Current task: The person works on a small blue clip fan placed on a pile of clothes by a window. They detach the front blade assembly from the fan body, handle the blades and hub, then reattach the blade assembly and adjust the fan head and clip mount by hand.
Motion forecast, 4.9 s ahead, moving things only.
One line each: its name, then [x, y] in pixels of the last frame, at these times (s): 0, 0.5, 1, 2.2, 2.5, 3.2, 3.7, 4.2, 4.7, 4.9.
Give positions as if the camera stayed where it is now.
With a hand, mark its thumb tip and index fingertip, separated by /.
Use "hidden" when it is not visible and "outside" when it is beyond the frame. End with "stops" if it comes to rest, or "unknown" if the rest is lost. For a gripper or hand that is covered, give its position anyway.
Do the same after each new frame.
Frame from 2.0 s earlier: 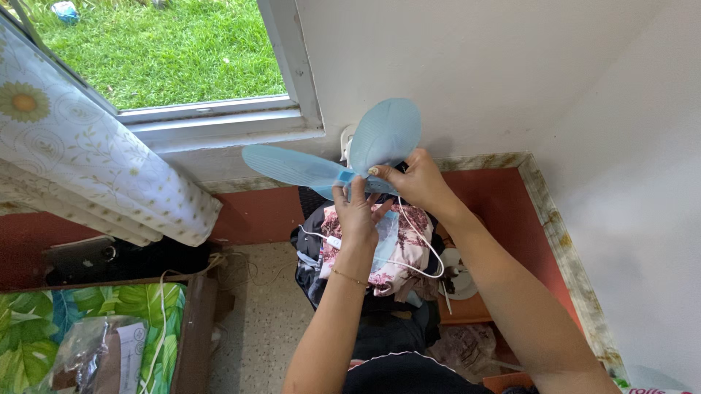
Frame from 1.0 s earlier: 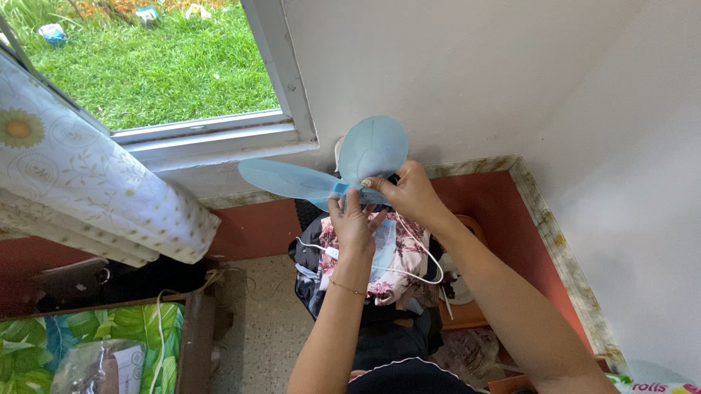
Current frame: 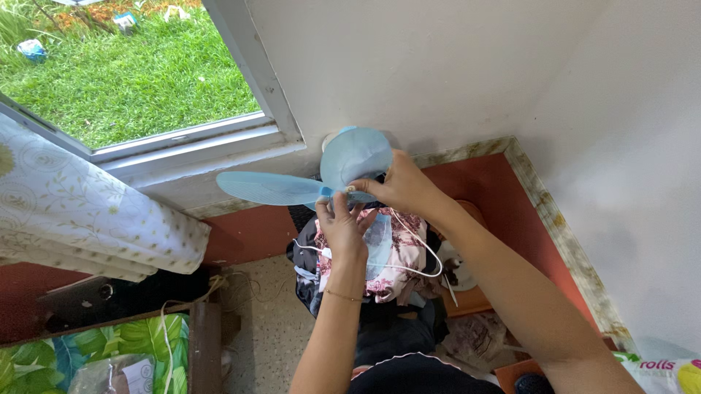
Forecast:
small blue and white clip fan: [342, 190] [342, 192] [345, 191] [347, 190] [351, 189] [358, 185] [361, 181] stops
translucent blue fan blade: [356, 158] [357, 160] [371, 168] [340, 160] [354, 162] [354, 162] [354, 162] [354, 162] [356, 160] [325, 167]
translucent blue fan blade: [377, 244] [377, 244] [377, 244] [377, 244] [377, 244] [377, 244] [378, 249] [372, 253] [400, 276] [443, 236]
left hand: [340, 193]/[333, 191] [339, 196]/[335, 195] [338, 194]/[333, 195] [356, 195]/[329, 183] [361, 202]/[350, 187] [362, 215]/[348, 190] [366, 220]/[350, 186] [368, 213]/[352, 184] [383, 200]/[356, 183] [382, 197]/[346, 176]
right hand: [350, 187]/[354, 175] [350, 191]/[353, 173] [349, 197]/[358, 175] [362, 185]/[367, 172] [422, 206]/[418, 196] [380, 234]/[363, 225] [383, 232]/[367, 217] [366, 232]/[357, 221] [419, 253]/[420, 252] [474, 219]/[471, 228]

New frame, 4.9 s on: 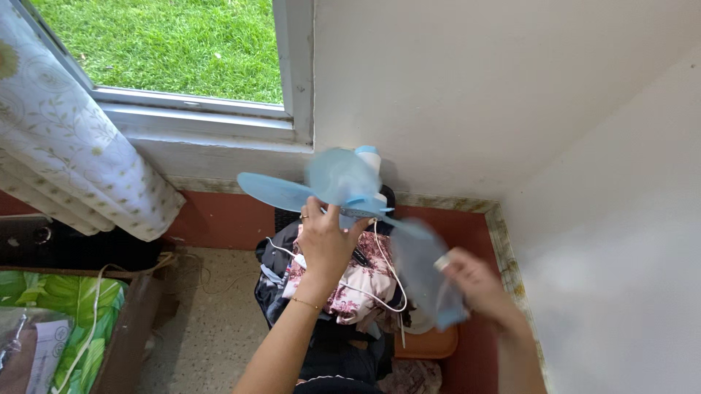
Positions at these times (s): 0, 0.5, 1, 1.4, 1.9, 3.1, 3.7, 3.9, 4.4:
translucent blue fan blade: [340, 175] [301, 177] [302, 177] [297, 176] [291, 179] [286, 186] [289, 181] stops
translucent blue fan blade: [425, 271] [456, 173] [450, 192] [436, 184] [423, 192] [410, 183] [415, 177] [429, 176] [412, 179]
left hand: [369, 221]/[341, 191] [373, 217]/[348, 200] [390, 217]/[350, 207] [390, 215]/[352, 206] [384, 215]/[351, 210] [381, 209]/[357, 200] [383, 207]/[356, 201] [385, 207]/[362, 203] [385, 206]/[364, 200]
right hand: [445, 266]/[440, 274] [448, 185]/[451, 179] [433, 197]/[435, 192] [423, 194]/[426, 190] [403, 201]/[402, 195] [397, 199]/[396, 196] [403, 197]/[401, 193] stops

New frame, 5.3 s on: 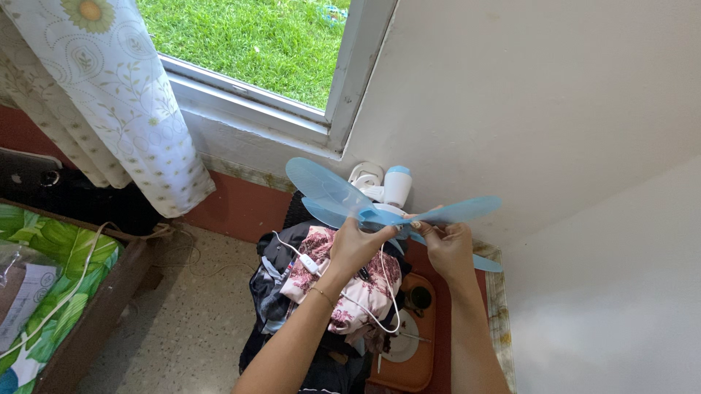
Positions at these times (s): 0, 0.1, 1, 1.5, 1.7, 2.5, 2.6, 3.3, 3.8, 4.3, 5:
small blue and white clip fan: [382, 213] [382, 215] [383, 214] [383, 216] [383, 215] [383, 215] [383, 215] [383, 214] [383, 212] [386, 202] [398, 178]
translucent blue fan blade: [323, 185] [324, 186] [325, 183] [325, 187] [325, 186] [323, 186] [324, 185] [325, 185] [327, 181] [334, 162] [345, 127]
translucent blue fan blade: [458, 210] [459, 212] [462, 214] [454, 214] [463, 217] [463, 213] [462, 213] [453, 213] [458, 205] [462, 160] [460, 111]
left hand: [394, 229]/[376, 213] [394, 231]/[374, 217] [396, 230]/[374, 214] [396, 229]/[376, 215] [397, 230]/[376, 215] [397, 230]/[379, 216] [396, 229]/[378, 215] [397, 229]/[376, 214] [399, 227]/[370, 218] [407, 211]/[372, 217] [416, 171]/[380, 192]
right hand: [416, 221]/[414, 222] [416, 220]/[417, 223] [417, 221]/[418, 223] [417, 223]/[413, 223] [420, 221]/[421, 225] [418, 221]/[419, 223] [418, 221]/[418, 223] [418, 221]/[416, 219] [418, 218]/[416, 217] [424, 192]/[422, 193] [430, 149]/[428, 155]

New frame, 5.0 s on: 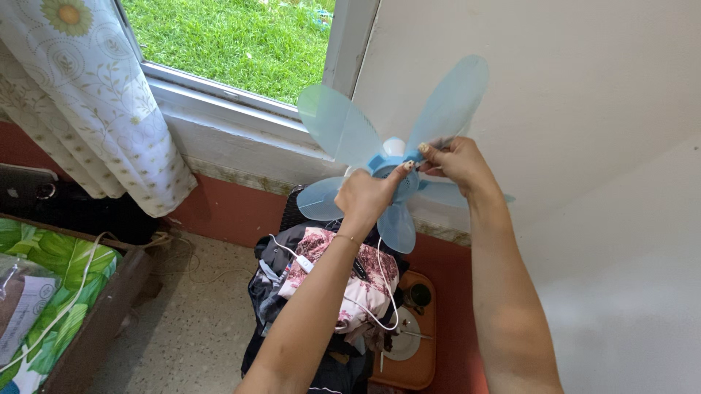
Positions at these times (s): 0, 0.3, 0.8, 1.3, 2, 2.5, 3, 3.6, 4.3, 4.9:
small blue and white clip fan: [392, 175] [387, 183] [380, 187] [377, 186] [371, 190] [364, 190] [369, 180] [367, 162] [361, 168] [358, 171]
translucent blue fan blade: [336, 125] [333, 135] [336, 132] [319, 141] [305, 146] stops
translucent blue fan blade: [450, 106] [451, 121] [448, 134] [416, 126] [394, 128] [395, 139] [411, 120] [399, 87] [375, 91] [368, 96]
left hand: [410, 168]/[375, 191] [406, 180]/[369, 195] [368, 197]/[334, 175] [378, 176]/[376, 170] [371, 179]/[369, 168] [372, 180]/[363, 174] [379, 164]/[365, 163] [379, 136]/[363, 134] [369, 147]/[363, 142] [364, 148]/[358, 144]
right hand: [423, 145]/[421, 151] [421, 160]/[417, 162] [413, 167]/[409, 170] [394, 166]/[391, 169] [385, 210]/[405, 196] [340, 202]/[393, 179] [349, 189]/[392, 170] [344, 164]/[388, 151] [339, 175]/[383, 151] [331, 177]/[381, 153]

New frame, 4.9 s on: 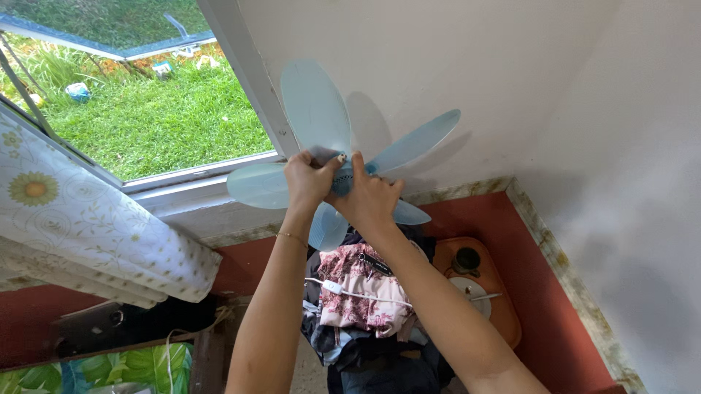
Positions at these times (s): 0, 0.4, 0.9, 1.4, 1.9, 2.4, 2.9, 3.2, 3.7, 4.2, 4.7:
right hand: [323, 197]/[356, 153] [324, 199]/[355, 155] [329, 196]/[359, 156] [330, 198]/[360, 158] [326, 196]/[354, 154] [331, 197]/[356, 155] [325, 200]/[354, 156] [330, 198]/[354, 157] [322, 199]/[353, 156] [338, 196]/[361, 151] [347, 185]/[358, 153]

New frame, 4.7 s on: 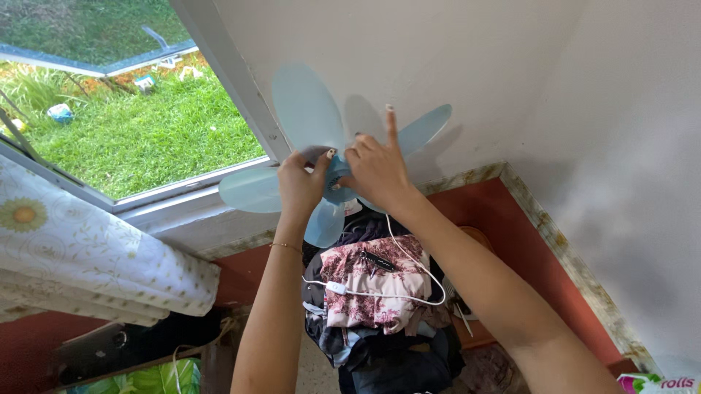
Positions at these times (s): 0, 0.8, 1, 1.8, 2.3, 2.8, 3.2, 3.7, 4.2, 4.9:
translucent blue fan blade: [255, 189] [255, 189] [255, 189] [255, 189] [255, 189] [271, 159] [324, 110] stops
translucent blue fan blade: [307, 111] [305, 111] [316, 107] [311, 110] [318, 110] [378, 103] [412, 121] [420, 137] [426, 147] [424, 146]
left hand: [330, 152]/[326, 147] [327, 154]/[324, 152] [325, 154]/[324, 152] [328, 170]/[294, 149] [332, 172]/[321, 160] [341, 178]/[308, 182] [346, 201]/[310, 203] [360, 189]/[296, 168] [366, 186]/[326, 167] [362, 186]/[322, 170]
right hand: [342, 184]/[350, 151] [338, 177]/[354, 164] [339, 175]/[354, 162] [337, 176]/[351, 140] [333, 152]/[339, 83] [354, 149]/[364, 151] [373, 156]/[380, 164] [372, 167]/[376, 169] [379, 171]/[377, 174] [379, 170]/[375, 172]

